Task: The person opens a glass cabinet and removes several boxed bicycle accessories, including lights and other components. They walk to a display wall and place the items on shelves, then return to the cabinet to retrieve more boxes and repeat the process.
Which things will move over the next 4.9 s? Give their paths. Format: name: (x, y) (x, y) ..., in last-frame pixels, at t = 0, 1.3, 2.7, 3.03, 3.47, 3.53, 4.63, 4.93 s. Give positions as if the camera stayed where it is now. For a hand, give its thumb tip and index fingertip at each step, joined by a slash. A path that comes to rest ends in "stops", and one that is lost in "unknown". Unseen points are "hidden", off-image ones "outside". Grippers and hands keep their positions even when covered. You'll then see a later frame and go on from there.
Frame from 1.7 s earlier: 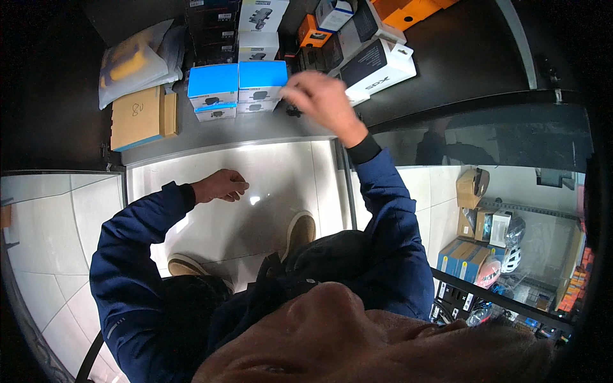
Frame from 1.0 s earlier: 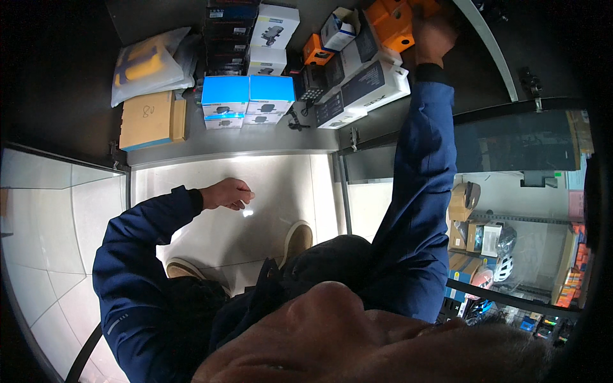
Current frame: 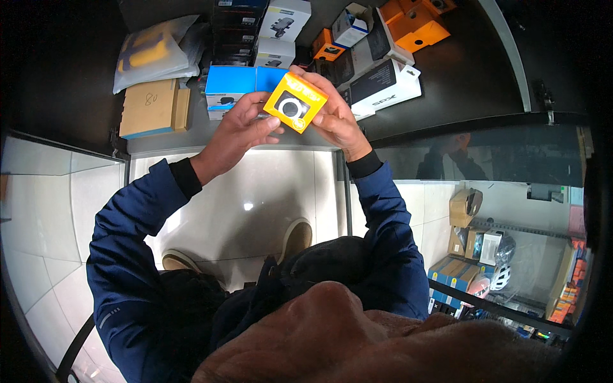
orange LED light box: (295, 101) (281, 96) (441, 15) (443, 11) (448, 18) stops
left hand: (275, 115)/(274, 99) (266, 116)/(259, 93) (266, 142)/(268, 136) (265, 144)/(266, 138) (270, 152)/(272, 150) (270, 154)/(275, 156) (207, 273)/(203, 271) (185, 312)/(179, 298)
right hand: (316, 117)/(304, 73) (299, 117)/(297, 77) (440, 19)/(453, 18) (446, 22)/(457, 23) (370, 57)/(371, 51) (328, 78)/(323, 74) (234, 276)/(205, 254) (241, 276)/(228, 267)

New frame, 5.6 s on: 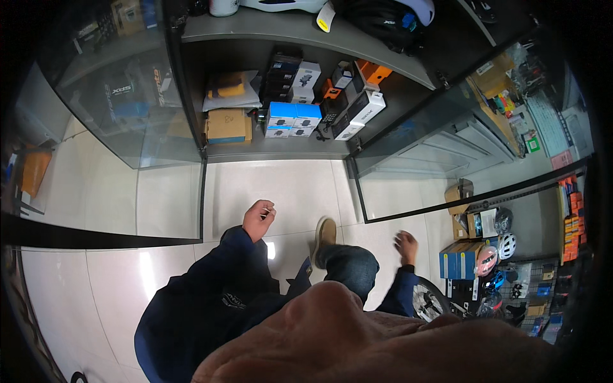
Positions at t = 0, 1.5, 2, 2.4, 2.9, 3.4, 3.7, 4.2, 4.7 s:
black bicycle bell: hidden hidden hidden hidden hidden hidden (197, 5) (197, 5) (224, 76)
black-framed glass cabinet door: (110, 153) (119, 134) (118, 136) (116, 138) (114, 143) (110, 149) (122, 136) (106, 130) (108, 135)
black-framed glass cabinet door: (465, 144) (477, 142) (477, 140) (459, 145) (460, 145) (466, 158) stops
left hand: (273, 213)/(270, 206) (55, 223)/(55, 195) unknown
right hand: (400, 233)/(398, 232) (529, 186)/(520, 180) (549, 178)/(541, 167) (544, 177)/(543, 167) (544, 178)/(545, 168) (531, 148)/(540, 144) (297, 33)/(296, 16) (211, 13)/(212, 7) (198, 6)/(197, 4)

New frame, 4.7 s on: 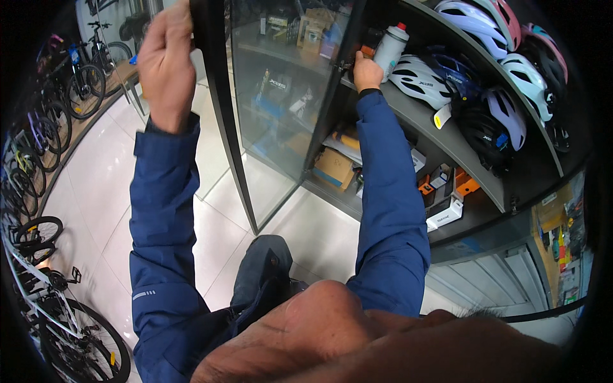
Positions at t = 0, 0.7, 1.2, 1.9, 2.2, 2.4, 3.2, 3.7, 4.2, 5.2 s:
black bicycle bell: (356, 123) (344, 213) (334, 210) (332, 216) (331, 217) (332, 219) (329, 219) (329, 215) (365, 65) hidden
black-framed glass cabinet door: (273, 101) (274, 120) (274, 120) (274, 120) (274, 120) (274, 120) (274, 120) (274, 120) (274, 120) (265, 127)
left hand: (174, 15)/(187, 3) (328, 202)/(338, 194) (327, 210)/(337, 207) (328, 216)/(337, 211) (327, 218)/(337, 212) (328, 220)/(338, 213) (325, 220)/(333, 212) (318, 212)/(324, 202) (286, 249)/(291, 250) (237, 201)/(237, 189)
right hand: (359, 61)/(359, 59) (348, 221)/(351, 203) (345, 222)/(349, 202) (347, 224)/(347, 210) (348, 225)/(347, 210) (347, 226)/(346, 210) (345, 225)/(341, 207) (329, 226)/(332, 201) (355, 68)/(369, 55) (394, 272)/(393, 272)

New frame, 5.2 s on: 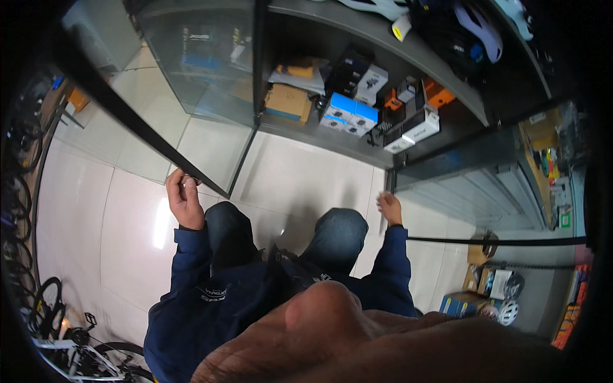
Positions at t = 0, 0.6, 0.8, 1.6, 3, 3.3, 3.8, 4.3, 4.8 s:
black-framed glass cabinet door: (187, 91) (211, 77) (261, 76) (341, 29) stops
black-framed glass cabinet door: (488, 191) (504, 192) (514, 194) (505, 162) (444, 118) stops
black-framed glass cabinet door: (196, 53) (196, 53) (196, 53) (196, 53) (196, 53) (196, 53) (196, 53) (208, 61) (143, 75)
left hand: (190, 180)/(185, 168) (243, 187)/(234, 182) (278, 185)/(272, 178) (314, 190)/(313, 173) (291, 205)/(277, 214) (290, 205)/(277, 213) (244, 8)/outside outside unknown
right hand: (381, 196)/(379, 197) (515, 248)/(516, 237) (522, 248)/(519, 238) (483, 197)/(495, 189) (329, 203)/(329, 194) (328, 202)/(328, 193) (327, 201)/(328, 194) (308, 203)/(309, 194) (248, 111)/(252, 101)

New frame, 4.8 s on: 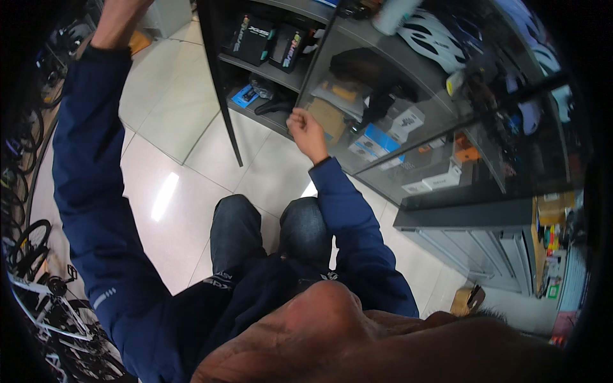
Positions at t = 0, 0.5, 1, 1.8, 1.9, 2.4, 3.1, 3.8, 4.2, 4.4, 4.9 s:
black-framed glass cabinet door: (213, 62) (194, 54) (179, 48) (171, 65) (171, 68) (171, 47) hidden hidden hidden hidden hidden
black XDS bar tape box: (256, 40) (254, 39) (268, 45) (276, 51) (268, 61) (290, 91) hidden hidden hidden hidden hidden
black Branta bar tape box: (290, 48) (290, 48) (290, 48) (295, 45) (289, 56) (261, 92) hidden hidden hidden hidden hidden
right hand: (289, 121)/(294, 111) (252, 60)/(271, 49) (262, 63)/(277, 59) (270, 66)/(285, 61) (265, 77)/(280, 71) (299, 123)/(297, 109) unknown

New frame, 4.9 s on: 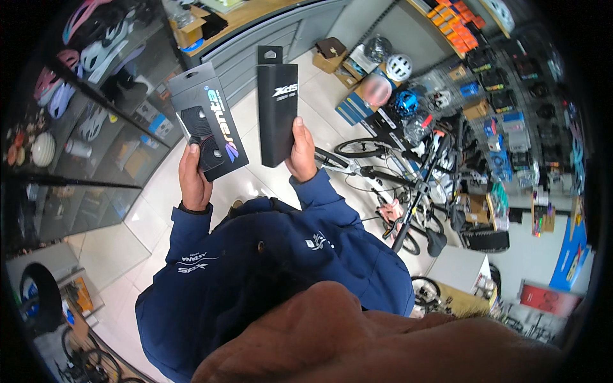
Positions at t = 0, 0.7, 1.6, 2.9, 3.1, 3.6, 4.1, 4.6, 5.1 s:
black XDS bar tape box: (278, 107) (303, 134) (385, 230) (458, 303) (464, 297) (471, 283) (475, 260) (478, 256) (481, 260)
black Branta bar tape box: (208, 122) (258, 122) (376, 195) (465, 272) (472, 274) (477, 266) (472, 245) (477, 243) (481, 248)
left hand: (192, 146)/(205, 130) (234, 131)/(251, 127) (351, 217)/(364, 217) (457, 273)/(458, 271) (465, 275)/(466, 273) (471, 266)/(471, 265) (466, 248)/(466, 246) (471, 246)/(471, 245) (475, 251)/(476, 248)
right hand: (298, 118)/(277, 117) (299, 171)/(316, 151) (336, 261)/(365, 256) (455, 313)/(455, 300) (461, 305)/(461, 298) (473, 288)/(470, 281) (478, 267)/(473, 260) (481, 263)/(477, 256) (482, 267)/(480, 259)

